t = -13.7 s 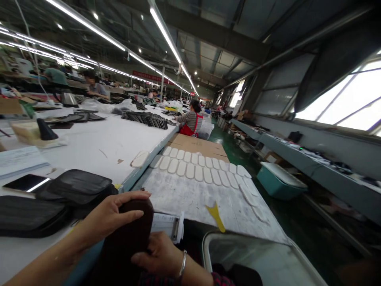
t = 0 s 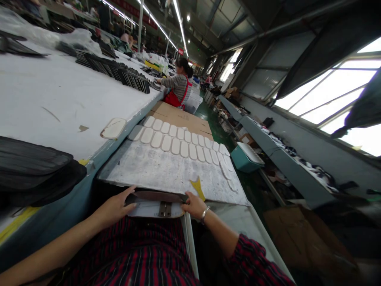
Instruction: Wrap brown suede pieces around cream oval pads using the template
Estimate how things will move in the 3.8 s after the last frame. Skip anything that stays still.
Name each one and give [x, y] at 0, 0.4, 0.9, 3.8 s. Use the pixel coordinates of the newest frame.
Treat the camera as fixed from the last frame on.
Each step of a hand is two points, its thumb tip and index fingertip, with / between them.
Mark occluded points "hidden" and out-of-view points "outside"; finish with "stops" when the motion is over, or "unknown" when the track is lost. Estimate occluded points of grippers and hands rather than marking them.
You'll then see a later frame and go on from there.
brown suede piece: [158, 196] [156, 188] [157, 193] [155, 217]
left hand: [136, 204]/[138, 189] [138, 190]/[141, 192] [143, 193]/[139, 200] [129, 201]/[122, 211]
right hand: [181, 207]/[181, 196] [174, 192]/[175, 194] [175, 194]/[175, 195] [183, 207]/[186, 213]

